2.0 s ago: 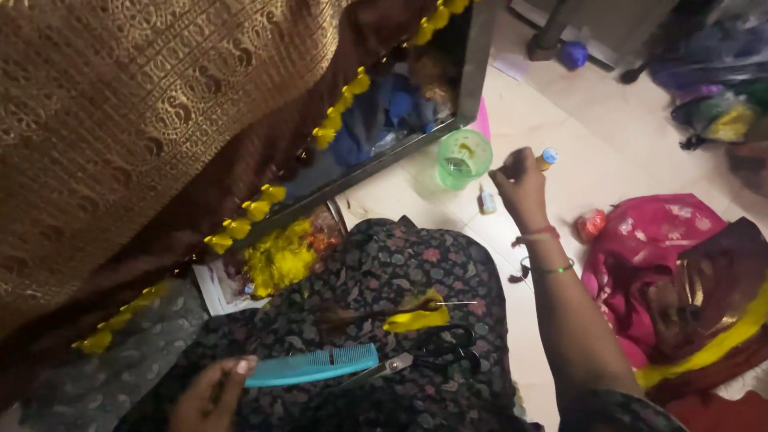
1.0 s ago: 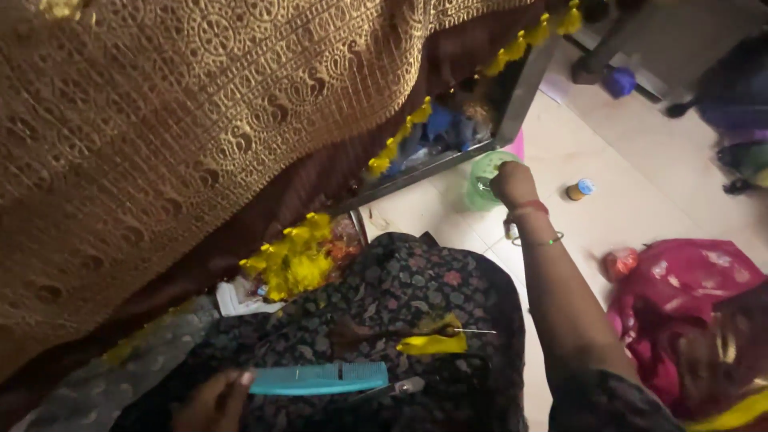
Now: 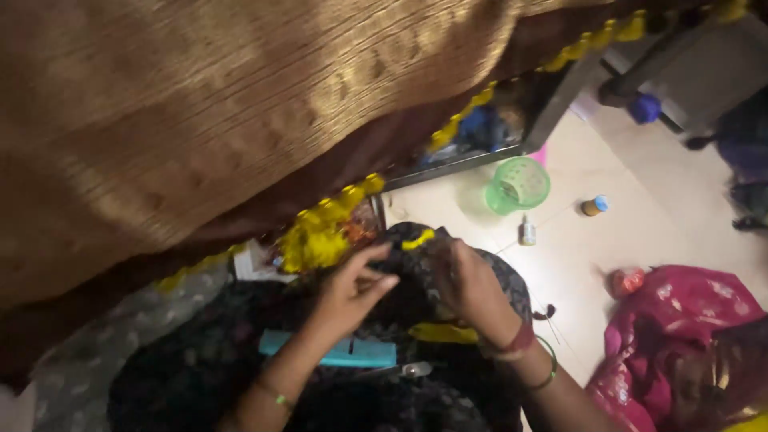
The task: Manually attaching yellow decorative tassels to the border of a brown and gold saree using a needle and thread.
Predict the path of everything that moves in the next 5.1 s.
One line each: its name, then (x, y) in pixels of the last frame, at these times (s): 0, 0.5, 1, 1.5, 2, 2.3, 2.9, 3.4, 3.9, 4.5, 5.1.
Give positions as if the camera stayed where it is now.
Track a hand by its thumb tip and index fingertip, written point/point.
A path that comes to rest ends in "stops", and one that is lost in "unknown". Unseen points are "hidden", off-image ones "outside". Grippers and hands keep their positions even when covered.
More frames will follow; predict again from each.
brown thread bundle with needle: (396, 323) (396, 323) (396, 323) (396, 323) (396, 323) (396, 323) (396, 323) (402, 318) (372, 335) (239, 408) (281, 357)
small yellow thread scrap: (418, 240) (370, 255) hidden hidden hidden hidden hidden hidden hidden hidden hidden
small brown thread scrap: hidden hidden hidden hidden (409, 288) (386, 286) (313, 268) stops
left hand: (394, 282)/(390, 253) (355, 266)/(355, 254) (290, 291)/(273, 267) (307, 302)/(295, 280) (399, 300)/(390, 288) (381, 298)/(377, 302) (307, 300)/(276, 263) (293, 312)/(267, 285) (326, 331)/(330, 322) (293, 361)/(293, 358) (291, 357)/(301, 352)
right hand: (437, 265)/(436, 250) (475, 224)/(475, 214) (590, 246)/(604, 242) (541, 328)/(542, 331) (419, 325)/(425, 314) (434, 295)/(447, 303) (586, 231)/(590, 232) (499, 321)/(499, 319) (479, 306)/(485, 305) (532, 264)/(527, 253) (343, 347)/(342, 321)

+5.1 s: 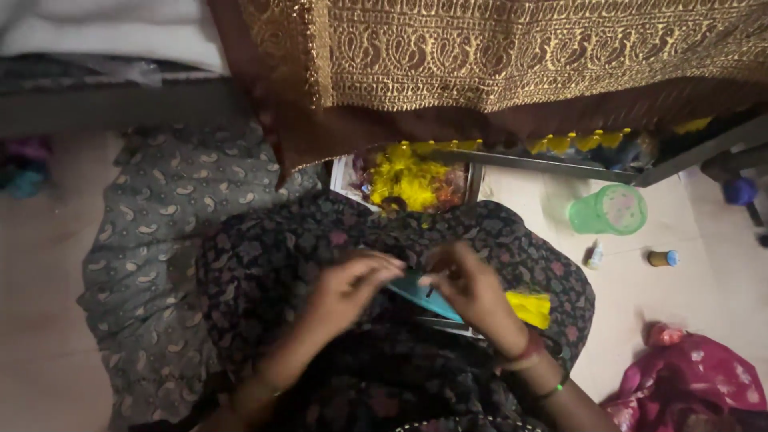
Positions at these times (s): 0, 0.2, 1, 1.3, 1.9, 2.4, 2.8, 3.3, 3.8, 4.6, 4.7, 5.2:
turquoise plastic comb: (420, 294) (389, 264) (484, 203) (464, 262) (660, 250) (588, 309) (523, 291) (543, 276) (616, 325) (525, 312) (616, 340) (517, 297)
brown thread bundle with needle: (414, 266) (326, 257) (227, 246) (248, 238) (414, 268) (547, 292) (540, 308) (519, 309) (534, 322) (508, 319) (530, 322) (509, 314)
left hand: (388, 273)/(396, 272) (274, 233)/(287, 228) (211, 238)/(209, 232) (243, 233)/(237, 220) (351, 245)/(346, 237) (527, 262)/(530, 267) (507, 322)/(506, 328) (494, 325)/(490, 330) (488, 326)/(480, 328) (485, 323)/(477, 325) (483, 326)/(475, 328) (478, 318)/(472, 321)
right hand: (424, 284)/(430, 261) (434, 293)/(418, 270) (515, 231)/(516, 226) (520, 290)/(511, 277) (660, 292)/(669, 297) (603, 355)/(587, 339) (557, 350)/(564, 344) (582, 333)/(585, 330) (595, 352)/(599, 357) (546, 368)/(553, 357) (593, 362)/(596, 361) (550, 353)/(557, 345)

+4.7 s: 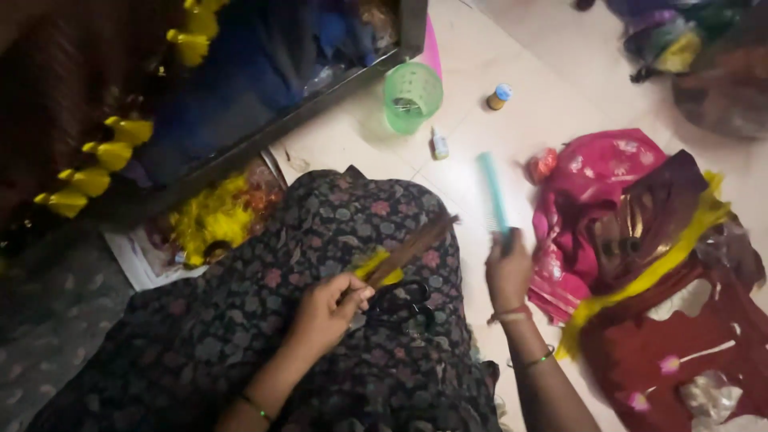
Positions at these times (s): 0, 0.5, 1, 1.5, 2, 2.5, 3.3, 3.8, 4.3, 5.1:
turquoise plastic comb: (494, 198) (399, 228) (470, 183) (406, 222) (418, 205) (421, 221) (326, 327) stops
brown thread bundle with needle: (412, 248) (390, 256) (397, 252) (371, 262) (377, 257) (215, 300) (245, 276) (140, 287) hidden hidden
brown and gold saree: (72, 78) (72, 78) (72, 78) (72, 78) (72, 78) (72, 78) (72, 78) (43, 60) (43, 97) outside
left hand: (368, 292)/(366, 296) (361, 288)/(360, 292) (352, 296)/(351, 300) (325, 287)/(327, 291) (318, 292)/(321, 299) (190, 319)/(189, 314) (253, 313)/(249, 325) (91, 325)/(121, 316) (73, 381)/(82, 364) (81, 376)/(85, 346)
right hand: (482, 237)/(486, 233) (446, 258)/(448, 247) (464, 224)/(471, 223) (445, 263)/(445, 246) (447, 250)/(450, 238) (458, 250)/(453, 243) (258, 173)/(250, 170) (186, 289)/(186, 272) (185, 306)/(163, 305) (70, 376)/(50, 357)

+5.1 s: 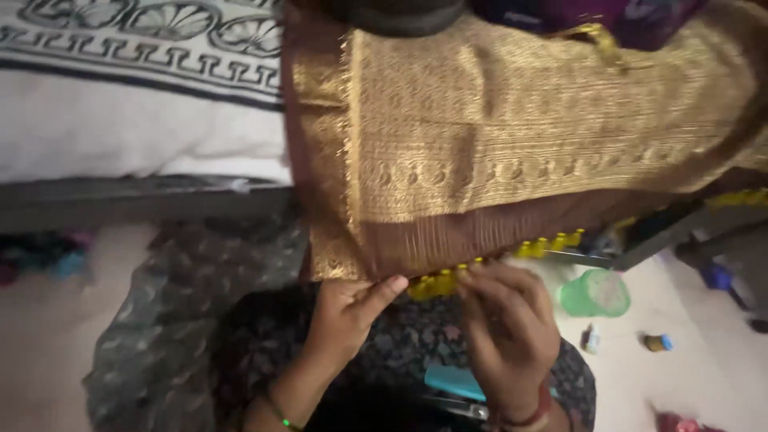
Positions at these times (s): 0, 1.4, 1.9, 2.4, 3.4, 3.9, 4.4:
turquoise plastic comb: (456, 383) (456, 383) (456, 383) (456, 383) (473, 373) (469, 367) (418, 347)
brown thread bundle with needle: hidden (461, 198) (434, 301) (391, 281) (383, 273) (391, 281) (384, 283)
brown and gold saree: (498, 144) (470, 130) (482, 142) (489, 141) (453, 199) (468, 184) (501, 156)
left hand: (399, 282)/(407, 268) (391, 247)/(412, 261) (385, 275)/(391, 269) (384, 273)/(395, 272) (383, 251)/(368, 270) (395, 243)/(397, 243) (400, 251)/(401, 260)
right hand: (464, 284)/(467, 269) (591, 97)/(609, 105) (628, 358)/(616, 361) (427, 263)/(399, 260) (527, 403)/(507, 380) (527, 380)/(500, 352) (487, 325)/(459, 301)

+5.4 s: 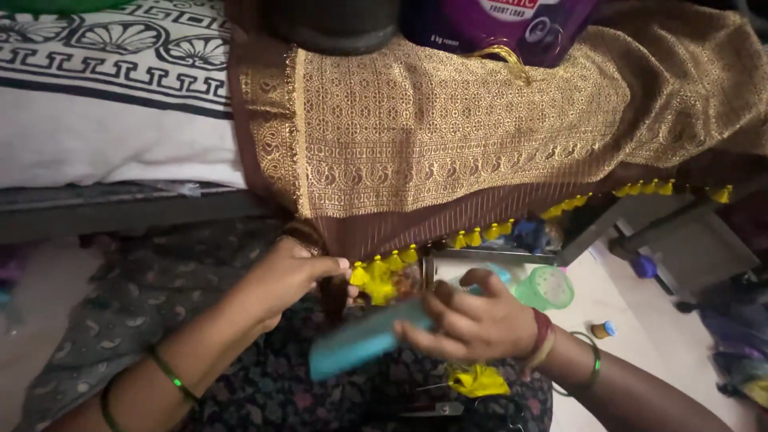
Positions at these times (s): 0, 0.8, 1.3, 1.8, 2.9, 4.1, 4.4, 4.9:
turquoise plastic comb: (390, 330) (358, 372) stops
brown thread bundle with needle: (335, 296) (351, 308) (350, 304) (353, 307) (363, 303) (358, 308) stops
brown and gold saree: (456, 138) (453, 151) (459, 159) (444, 152) (460, 151) (421, 153) (414, 156) (416, 163)
left hand: (344, 264)/(351, 264) (346, 290)/(358, 304) (349, 305)/(345, 297) (352, 287)/(361, 297) (357, 286)/(362, 289) (355, 283)/(366, 282) stops
right hand: (418, 327)/(393, 305) (371, 410)/(359, 382) (358, 273)/(350, 297) (366, 306)/(364, 316) (417, 215)/(415, 211) (365, 332)/(368, 313) (361, 334)/(373, 311) (365, 330)/(369, 304)

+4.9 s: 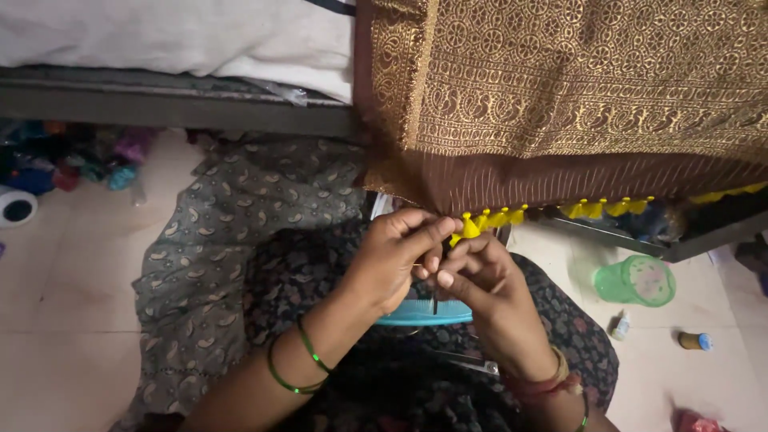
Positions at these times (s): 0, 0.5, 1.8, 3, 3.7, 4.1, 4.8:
brown thread bundle with needle: (442, 254) (435, 229) (444, 224) (423, 223) (419, 199) (435, 217) (433, 220)
brown and gold saree: (558, 96) (565, 87) (597, 76) (626, 84) (629, 66) (630, 80) (592, 76)
left hand: (445, 224)/(455, 230) (436, 234)/(430, 239) (436, 228)/(442, 224) (415, 228)/(417, 223) (421, 211)/(418, 205) (440, 221)/(431, 214) (422, 217)/(415, 211)
right hand: (441, 278)/(452, 252) (479, 247)/(471, 230) (475, 231)/(472, 213) (488, 260)/(469, 239) (432, 215)/(441, 199) (453, 212)/(446, 216) (452, 212)/(448, 214)

